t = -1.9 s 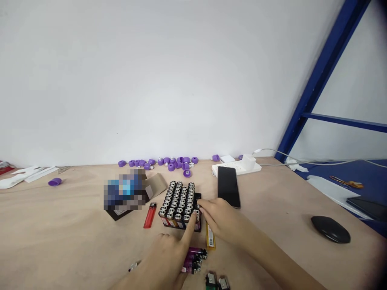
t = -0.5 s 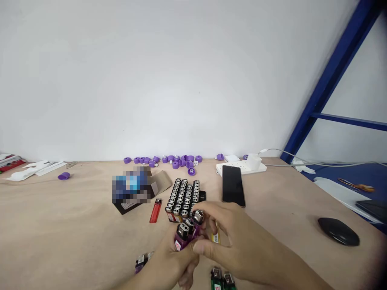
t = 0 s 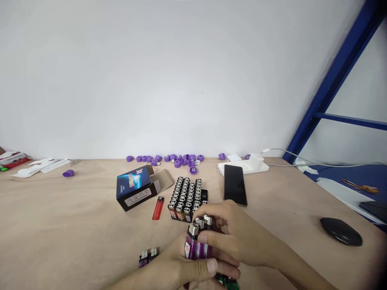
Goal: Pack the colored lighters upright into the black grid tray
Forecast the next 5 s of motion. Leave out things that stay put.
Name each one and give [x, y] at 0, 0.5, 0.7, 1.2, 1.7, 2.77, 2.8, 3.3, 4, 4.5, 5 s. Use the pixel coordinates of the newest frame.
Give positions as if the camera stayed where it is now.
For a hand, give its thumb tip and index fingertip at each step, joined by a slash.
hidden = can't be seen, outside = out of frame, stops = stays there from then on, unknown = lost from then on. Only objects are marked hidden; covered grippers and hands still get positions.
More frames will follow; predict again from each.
purple lighter: [207, 234] [212, 246] [216, 255] [213, 257] [211, 230] [206, 200] [206, 200] [206, 199] stops
purple lighter: [199, 240] [200, 240] [203, 243] [202, 250] [198, 247] [194, 234] [195, 235] [197, 234] [200, 240] [198, 238] [205, 248]
left hand: [227, 269]/[233, 262] [213, 242]/[226, 251] [214, 244]/[230, 250] [214, 245]/[231, 258] [212, 229]/[214, 239] [185, 242]/[202, 206] [185, 243]/[202, 206] [183, 238]/[200, 205] [184, 241]/[203, 209] [190, 243]/[201, 204] [217, 243]/[219, 247]
right hand: [203, 236]/[196, 234] [204, 232]/[199, 233] [205, 231]/[200, 239] [205, 233]/[208, 241] [202, 214]/[204, 205] [210, 198]/[203, 201] [210, 199]/[203, 202] [211, 199]/[209, 205] [212, 197]/[209, 203] [213, 199]/[206, 197] [233, 224]/[243, 235]

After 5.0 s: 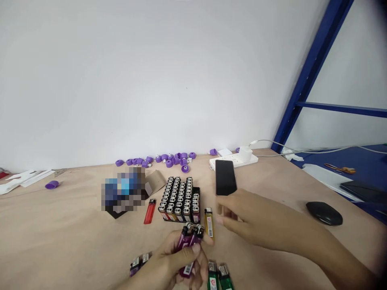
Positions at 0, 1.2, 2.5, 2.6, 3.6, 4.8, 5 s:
purple lighter: [193, 250] [203, 192] [198, 193] hidden hidden hidden hidden
purple lighter: [183, 244] [196, 242] [189, 249] [180, 240] [200, 189] [197, 192] hidden
left hand: [203, 244]/[209, 247] [184, 235]/[191, 237] [191, 241]/[196, 249] [197, 237]/[197, 254] [197, 225]/[207, 203] [192, 226]/[202, 201] [153, 244]/[155, 209]
right hand: [221, 221]/[231, 231] [204, 185]/[204, 189] [207, 187]/[199, 189] [202, 204]/[196, 204] [204, 182]/[209, 190] [210, 191]/[202, 194] [215, 177]/[204, 177]

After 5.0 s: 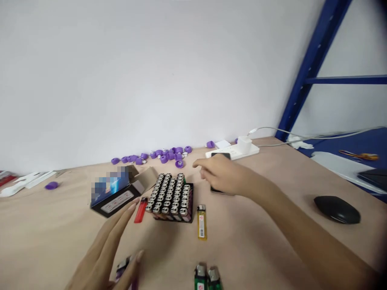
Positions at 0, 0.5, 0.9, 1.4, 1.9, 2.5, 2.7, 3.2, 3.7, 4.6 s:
pair of purple lighters: [126, 271] [128, 286] [132, 265] [194, 169] [196, 181] [192, 184] [198, 185] [195, 179] [190, 179] [186, 180]
left hand: [134, 246]/[133, 209] outside/[129, 244] [141, 285]/[125, 224] [188, 176]/[188, 152] [175, 192]/[189, 191] [180, 187]/[189, 183] [171, 191]/[188, 181] [172, 193]/[189, 185] [173, 191]/[189, 186] [179, 190]/[188, 189]
right hand: [205, 170]/[194, 171] [208, 170]/[195, 165] [160, 222]/[160, 197] [184, 159]/[190, 166] [193, 180]/[201, 182] [191, 186]/[187, 188] [194, 187]/[192, 190] [195, 183]/[187, 174] [193, 181]/[190, 185] [194, 175]/[190, 178]

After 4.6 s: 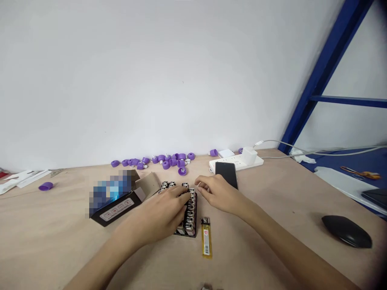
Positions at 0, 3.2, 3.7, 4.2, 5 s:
black grid tray of lighters: [176, 209] [176, 209] [176, 209] [175, 210] [154, 266]
yellow lighter: [206, 238] [206, 238] [210, 223] [204, 218] [195, 273]
green lighter: hidden [247, 245] [247, 239] [246, 234] [246, 234]
left hand: [185, 204]/[194, 203] [154, 256]/[167, 236] [169, 178]/[173, 171] [160, 180]/[173, 183] [138, 233]/[148, 226]
right hand: [199, 187]/[194, 190] [240, 246]/[227, 226] [215, 226]/[211, 226] [201, 215]/[201, 213] [187, 265]/[192, 257]

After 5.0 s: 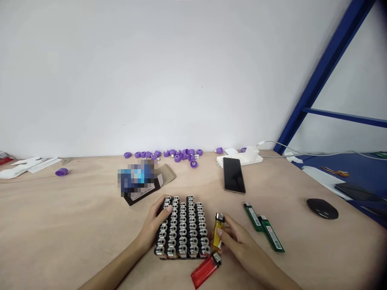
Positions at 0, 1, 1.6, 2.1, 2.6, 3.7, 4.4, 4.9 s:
black grid tray of lighters: [183, 230] [187, 240] [186, 241] [187, 237] stops
yellow lighter: [218, 231] [225, 230] [216, 191] [185, 196] [185, 208] [185, 210] [183, 211] hidden
left hand: [173, 204]/[176, 201] [170, 210]/[178, 208] [169, 211]/[177, 209] [177, 206]/[181, 209] [174, 209]/[177, 208] [172, 207]/[177, 208] [173, 205]/[179, 211] [174, 206]/[179, 214]
right hand: [213, 225]/[212, 224] [220, 225]/[221, 223] [213, 183]/[214, 190] [189, 196]/[188, 201] [184, 209]/[189, 220] [184, 207]/[188, 219] [187, 198]/[186, 206] unknown

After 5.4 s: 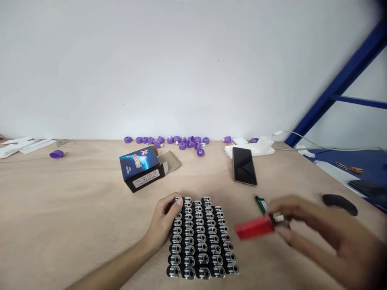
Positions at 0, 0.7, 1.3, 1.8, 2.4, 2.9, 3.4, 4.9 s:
red lighter: [208, 241] [192, 193] [196, 194] [196, 196] [196, 198] hidden hidden hidden
green lighter: [261, 205] [261, 205] [261, 205] [261, 205] [261, 205] [261, 205] [258, 208] [224, 180]
green lighter: [283, 222] [283, 222] [283, 222] [283, 222] [283, 222] [283, 222] [285, 222] [238, 186]
left hand: [185, 198]/[187, 209] [182, 197]/[187, 198] [184, 197]/[188, 200] [182, 198]/[186, 201] [184, 196]/[188, 203] [178, 197]/[188, 195] [179, 193]/[188, 195] [234, 184]/[239, 184]

